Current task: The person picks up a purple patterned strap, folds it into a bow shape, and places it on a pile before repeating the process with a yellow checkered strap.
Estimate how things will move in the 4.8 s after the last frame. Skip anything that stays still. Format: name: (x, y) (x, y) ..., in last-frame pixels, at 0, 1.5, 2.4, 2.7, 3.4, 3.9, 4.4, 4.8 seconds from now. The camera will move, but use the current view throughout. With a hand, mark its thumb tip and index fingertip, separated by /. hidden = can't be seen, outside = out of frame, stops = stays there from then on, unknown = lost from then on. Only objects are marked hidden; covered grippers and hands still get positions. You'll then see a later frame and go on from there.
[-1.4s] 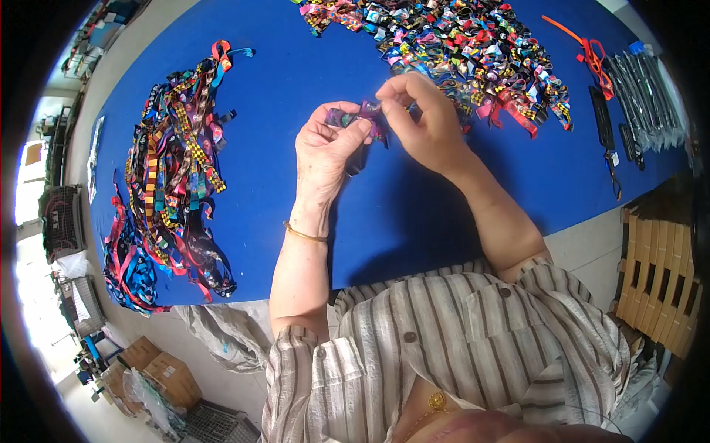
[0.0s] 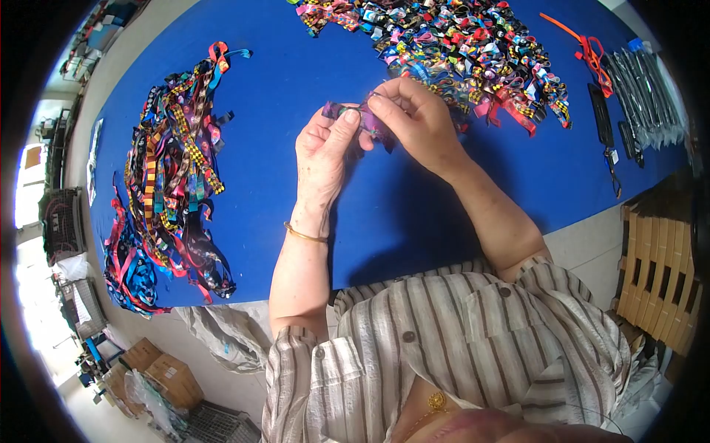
left hand: (353, 112)/(362, 111) (360, 120)/(360, 119) (372, 124)/(356, 111) (364, 121)/(364, 108) (366, 123)/(369, 118) (361, 123)/(352, 127) (355, 118)/(352, 128) (355, 116)/(352, 132)
right hand: (373, 105)/(373, 108) (391, 103)/(389, 96) (385, 102)/(391, 101) (386, 91)/(385, 91) (375, 108)/(377, 111) (375, 103)/(379, 110) (379, 102)/(380, 104) (385, 105)/(379, 104)

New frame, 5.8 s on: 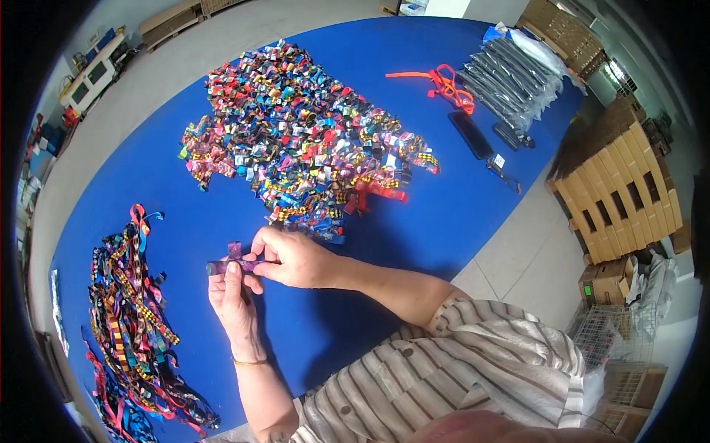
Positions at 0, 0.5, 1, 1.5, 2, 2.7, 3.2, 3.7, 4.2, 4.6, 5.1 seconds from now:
purple patterned strap: (236, 261) (248, 267) (260, 270) (260, 269) (247, 263) (248, 261) (247, 261) (242, 258) (236, 259) (246, 262) (252, 258)
left hand: (230, 262)/(237, 258) (263, 269)/(266, 260) (258, 268)/(272, 259) (262, 270)/(274, 268) (248, 265)/(258, 258) (254, 266)/(257, 257) (252, 264)/(252, 261) (240, 263)/(242, 258) (232, 263)/(232, 267) (243, 266)/(244, 262) (252, 263)/(252, 257)
right hand: (259, 270)/(262, 253) (261, 262)/(261, 254) (260, 259)/(264, 254) (259, 255)/(263, 252) (258, 256)/(261, 248) (262, 255)/(264, 247) (264, 257)/(264, 248) (259, 264)/(252, 249) (258, 263)/(255, 247) (255, 261)/(258, 253) (260, 254)/(260, 247)

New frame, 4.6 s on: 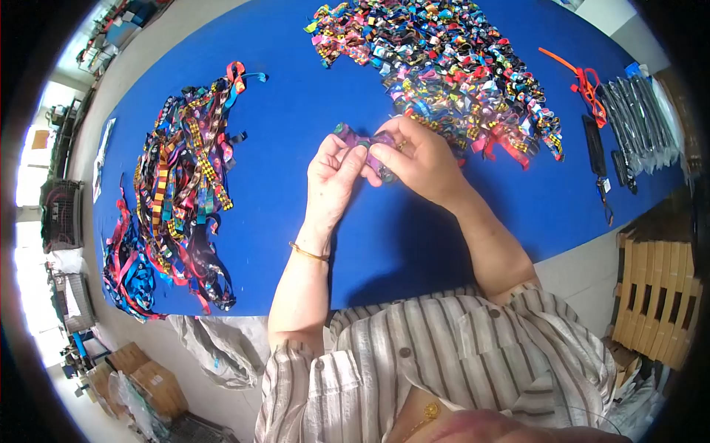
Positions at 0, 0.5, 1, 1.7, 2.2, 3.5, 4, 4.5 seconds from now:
purple patterned strap: (365, 146) (374, 145) (348, 110) (335, 57) stops
left hand: (360, 149)/(362, 146) (367, 152)/(369, 146) (329, 139)/(331, 135) (319, 139)/(323, 135) unknown
right hand: (377, 149)/(382, 143) (385, 145)/(388, 138) (359, 103)/(364, 98) (348, 50)/(350, 47) (347, 43)/(349, 41) (351, 226)/(356, 221) (347, 234)/(348, 231) (349, 234)/(351, 230)

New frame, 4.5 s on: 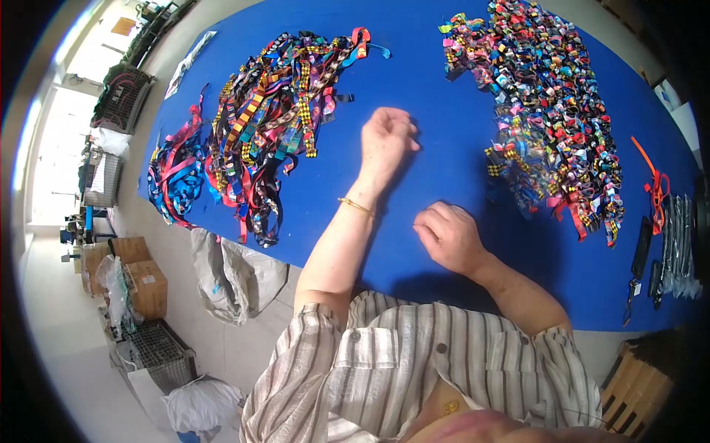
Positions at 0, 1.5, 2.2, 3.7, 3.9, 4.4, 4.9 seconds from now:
yellow checkered strap: (305, 112) (424, 180) (443, 247) (488, 228) (494, 235) (459, 244) (454, 235)
left hand: (404, 119)/(408, 117) (420, 232)/(421, 227) (409, 231)/(404, 230) (487, 278)/(507, 253) (491, 279)/(499, 272) (409, 224)/(405, 227) (379, 208)/(374, 211)
right hand: (421, 228)/(424, 226) (426, 230)/(426, 202) (488, 268)/(491, 268) (509, 289)/(510, 282) (516, 291)/(516, 286) (528, 272)/(528, 269) (529, 264)/(530, 266)

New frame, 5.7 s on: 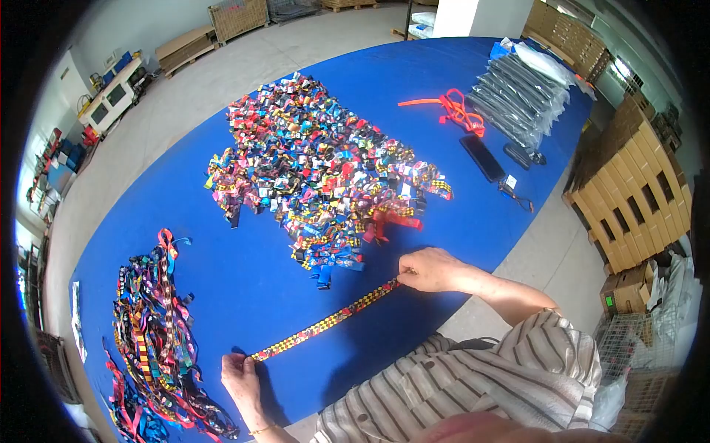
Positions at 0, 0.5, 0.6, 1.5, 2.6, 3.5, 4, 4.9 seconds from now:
left hand: (246, 361)/(243, 360) (243, 361)/(242, 360) (241, 361)/(242, 360) (241, 363)/(235, 362) (268, 349)/(250, 367) (262, 352)/(251, 368) (265, 352)/(251, 367) (267, 351)/(252, 369)
right hand: (402, 280)/(408, 276) (406, 273)/(411, 270) (406, 271)/(411, 268) (408, 265)/(416, 257) (382, 278)/(403, 268) (397, 271)/(403, 264) (399, 270)/(403, 265) (385, 276)/(401, 265)

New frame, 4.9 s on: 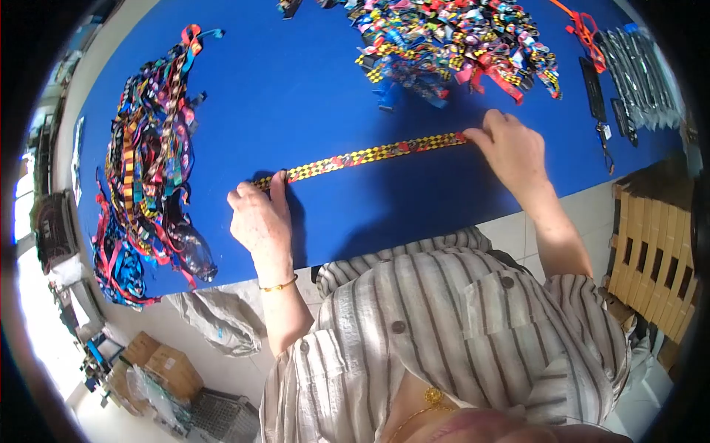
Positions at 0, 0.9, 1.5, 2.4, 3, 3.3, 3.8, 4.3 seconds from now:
yellow checkered strap: (366, 156) (364, 159) (352, 163) (438, 32) (411, 9) (415, 25) (435, 35) (421, 36)
left hand: (281, 173)/(253, 196) (272, 185)/(266, 185) (314, 179)/(312, 177) (413, 44)/(406, 36) (391, 33)/(384, 20) (400, 49)/(393, 40) (428, 63)/(430, 56) (420, 57)/(427, 51)
right hand: (471, 131)/(493, 129) (481, 139)/(487, 136) (361, 170)/(365, 158) (469, 40)/(439, 62) (448, 36)/outside (447, 48)/(414, 5) (461, 52)/(416, 23) (444, 51)/(406, 18)

